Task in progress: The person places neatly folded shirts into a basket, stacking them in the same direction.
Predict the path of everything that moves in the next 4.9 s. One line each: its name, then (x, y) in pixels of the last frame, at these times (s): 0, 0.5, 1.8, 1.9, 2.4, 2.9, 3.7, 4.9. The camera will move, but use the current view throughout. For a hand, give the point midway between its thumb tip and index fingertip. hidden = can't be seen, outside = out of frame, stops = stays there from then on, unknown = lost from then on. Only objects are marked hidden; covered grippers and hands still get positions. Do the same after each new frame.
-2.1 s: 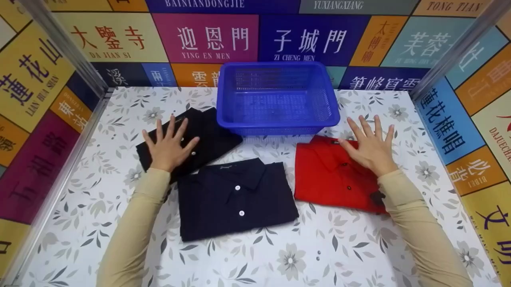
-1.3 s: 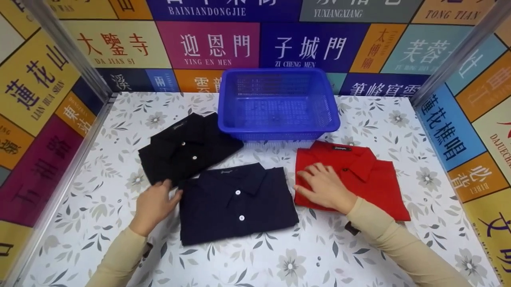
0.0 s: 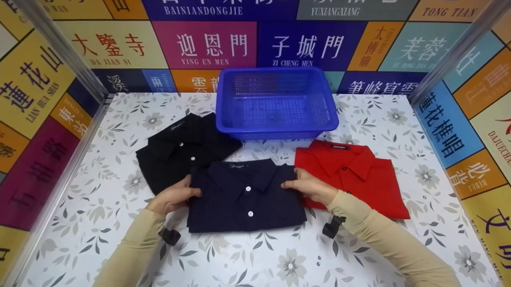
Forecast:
navy folded shirt: (247, 197) (253, 186) (273, 111) (274, 106) (277, 94) (277, 96) (274, 112) (274, 112)
left hand: (207, 180) (211, 169) (227, 104) (228, 98) (234, 82) (236, 81) (222, 93) (224, 142)
right hand: (293, 173) (300, 165) (325, 95) (325, 88) (327, 72) (323, 77) (331, 100) (360, 151)

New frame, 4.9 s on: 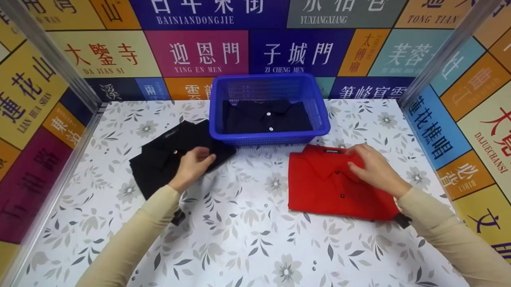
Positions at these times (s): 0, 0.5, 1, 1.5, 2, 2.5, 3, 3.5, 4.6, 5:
red folded shirt: (342, 183) (342, 183) (342, 183) (339, 183) (342, 186) (341, 186) (332, 185) (328, 185) (312, 162) (296, 134)
left hand: (218, 149) (254, 164) (289, 177) (302, 178) (308, 179) (305, 174) (297, 169) (293, 168) (271, 150) (254, 126)
right hand: (352, 155) (382, 165) (393, 178) (386, 180) (379, 184) (378, 180) (372, 175) (370, 173) (359, 149) (345, 121)

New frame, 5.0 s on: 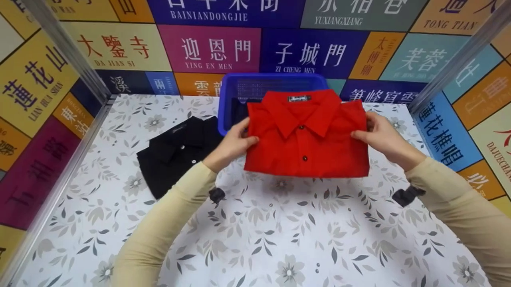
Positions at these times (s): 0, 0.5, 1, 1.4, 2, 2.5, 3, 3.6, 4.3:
red folded shirt: (307, 136) (293, 110) (281, 97) (274, 107) (272, 113) stops
black folded shirt: (184, 153) (184, 153) (184, 153) (184, 153) (184, 153) (184, 153) (184, 153) (177, 161) (175, 172)
left hand: (264, 125) (251, 101) (240, 86) (239, 88) (227, 104) (205, 123) (168, 147) (145, 163) (146, 170)
right hand: (356, 124) (340, 96) (326, 79) (323, 73) (300, 94) (270, 126) (252, 146) (236, 148) (230, 148)

